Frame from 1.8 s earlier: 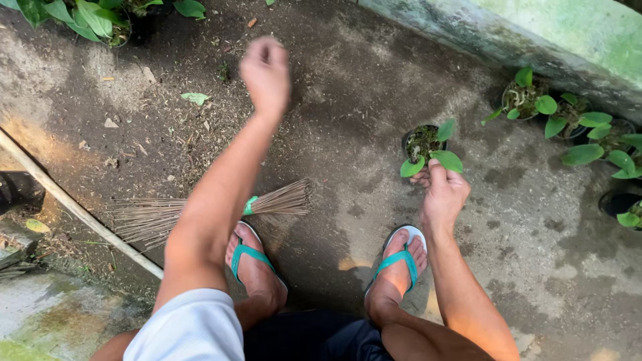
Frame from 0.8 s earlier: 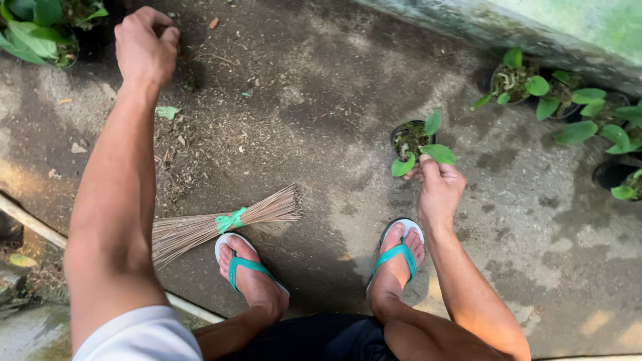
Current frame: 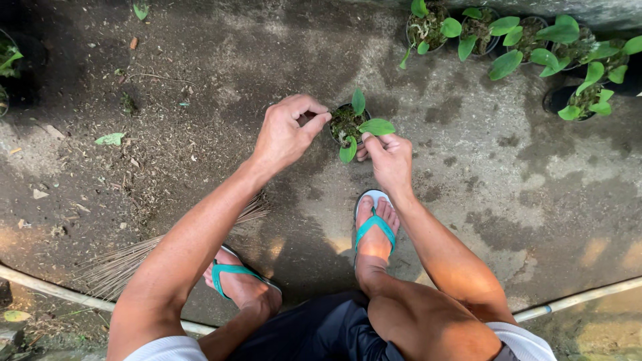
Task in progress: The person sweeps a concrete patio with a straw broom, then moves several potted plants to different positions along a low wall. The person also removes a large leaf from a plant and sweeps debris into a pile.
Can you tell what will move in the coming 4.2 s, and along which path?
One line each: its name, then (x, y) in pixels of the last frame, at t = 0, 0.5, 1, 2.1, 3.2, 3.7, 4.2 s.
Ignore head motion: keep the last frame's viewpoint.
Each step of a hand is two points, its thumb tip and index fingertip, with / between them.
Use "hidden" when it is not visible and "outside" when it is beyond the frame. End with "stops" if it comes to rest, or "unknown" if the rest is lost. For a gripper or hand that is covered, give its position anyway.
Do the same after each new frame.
small potted plant with three leaves: (349, 124) (344, 126) (343, 126) (379, 121) (558, 97) (566, 90) (566, 90)
small leaf cutting: (329, 117) (335, 121) (335, 122) (365, 108) hidden hidden hidden
left hand: (327, 118)/(324, 113) (332, 124)/(330, 117) (333, 126)/(333, 118) (370, 124)/(346, 83) (315, 100)/(300, 84) (144, 56)/(141, 53) outside/(3, 61)
right hand: (366, 134)/(359, 135) (364, 136)/(356, 137) (362, 137)/(354, 137) (402, 135)/(394, 136) (555, 105)/(545, 103) (521, 114)/(516, 105) (442, 119)/(438, 108)

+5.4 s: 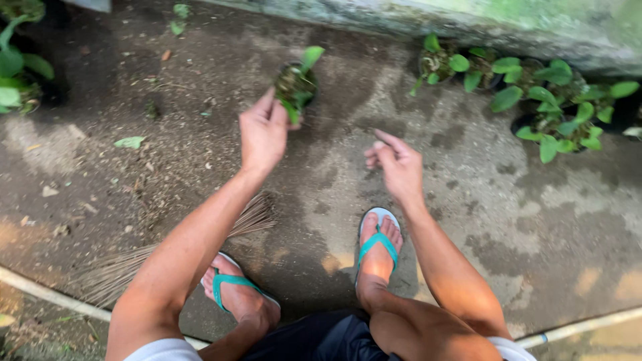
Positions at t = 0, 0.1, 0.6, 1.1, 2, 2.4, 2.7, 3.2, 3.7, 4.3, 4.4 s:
small potted plant with narrow leaves: (296, 85) (340, 105) (414, 136) (493, 122) (496, 111) stops
potted plant with pale oval leaf: (20, 97) (20, 97) (20, 97) (20, 97) (20, 97) (4, 111) (10, 117) (165, 86) (443, 116) (472, 104) (472, 104)
left hand: (279, 98)/(283, 79) (322, 116)/(328, 97) (407, 147)/(400, 127) (359, 134)/(356, 114) (47, 114)/(54, 111) outside/(11, 126) (15, 135)/(27, 127) (154, 105)/(170, 100) (426, 120)/(430, 110) (447, 111)/(440, 97) (444, 113)/(433, 100)
right hand: (381, 144)/(378, 131) (379, 142)/(376, 128) (433, 153)/(426, 139) (502, 140)/(499, 129) (464, 156)/(460, 148) (439, 152)/(434, 149) (437, 151)/(433, 150) (424, 151)/(420, 146) (443, 160)/(437, 153) (442, 164)/(437, 159) (442, 165)/(437, 160)

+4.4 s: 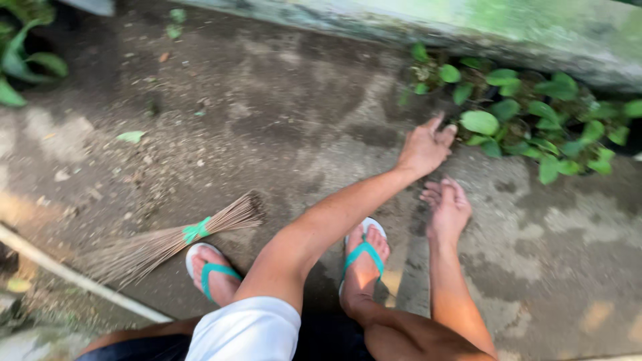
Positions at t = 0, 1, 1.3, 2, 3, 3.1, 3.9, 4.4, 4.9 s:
potted plant with four leaves: hidden hidden (87, 31) (222, 63) (442, 112) (445, 113) (436, 107) stops
left hand: (451, 129)/(442, 116) (70, 8)/(71, 6) (65, 15)/(78, 13) (214, 80)/(226, 80) (433, 124)/(435, 130) (434, 124)/(436, 127) (85, 32)/(100, 33) unknown
right hand: (447, 183)/(443, 178) (389, 163)/(388, 159) (391, 165)/(389, 160) (399, 175)/(396, 167) (436, 185)/(431, 178) (435, 186)/(430, 179) (400, 175)/(397, 169) (383, 168)/(381, 165) (386, 171)/(384, 166)

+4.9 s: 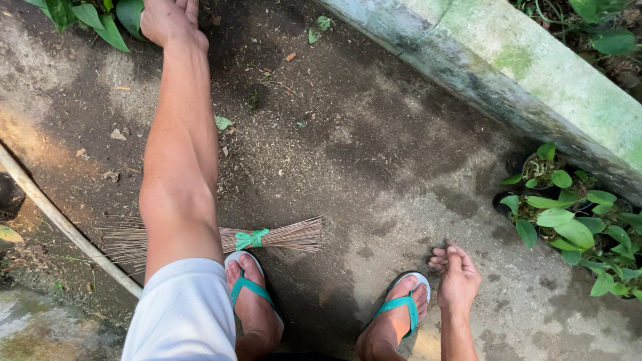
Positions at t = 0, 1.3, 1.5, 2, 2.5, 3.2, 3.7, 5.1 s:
potted plant with large dark leaves: hidden (516, 155) (511, 151) (496, 150) stops
dark green leaf cutting: hidden (151, 30) (151, 30) (151, 30) (153, 10) (372, 133) (520, 281) outside
right hand: (453, 249)/(448, 241) (471, 265)/(465, 255) (472, 269)/(466, 260) (463, 265)/(457, 257) (442, 243)/(438, 235) (439, 225)/(438, 214) (497, 252)/(492, 233) outside

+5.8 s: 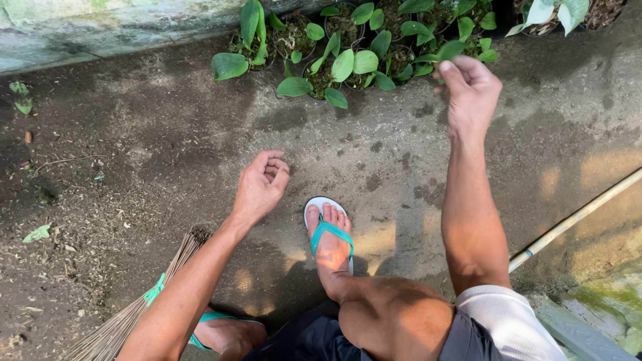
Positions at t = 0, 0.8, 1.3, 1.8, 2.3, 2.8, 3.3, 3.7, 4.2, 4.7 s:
dark green leaf cutting: (450, 50) (409, 28) hidden hidden hidden hidden hidden hidden hidden hidden
potted plant with long pointed leaves: outside outside outside outside outside outside outside (133, 139) (253, 91) (261, 99)
left hand: (284, 171)/(281, 155) (271, 169)/(269, 154) (226, 158)/(222, 148) outside outside outside outside (151, 149)/(173, 155) (252, 102)/(256, 113) (253, 104)/(260, 103)
right hand: (443, 64)/(444, 61) (404, 47)/(406, 43) (409, 53)/(408, 45) (388, 59)/(391, 50) (334, 120)/(336, 111) (310, 133)/(317, 125) (311, 143)/(313, 134) (323, 150)/(323, 141) (344, 149)/(346, 143) (331, 154)/(333, 146)

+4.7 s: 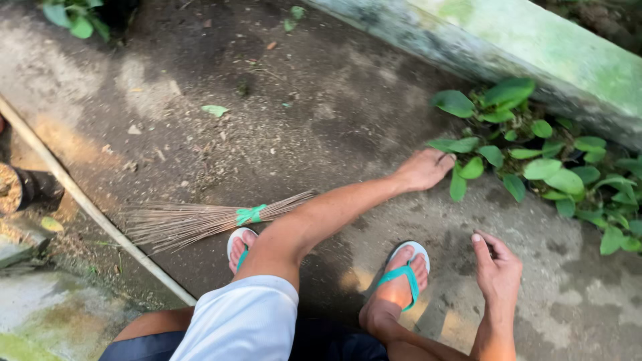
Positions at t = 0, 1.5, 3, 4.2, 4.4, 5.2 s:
straw broom with green tie: (236, 217) (236, 217) (236, 217) (241, 209) (206, 214) (178, 208)
small seedling in black pot: hidden hidden (584, 283) outside outside hidden
right hand: (476, 238)/(479, 232) (425, 195)/(430, 189) (573, 296)/(557, 285) outside (560, 265)/(563, 259) (249, 249)/(247, 224)

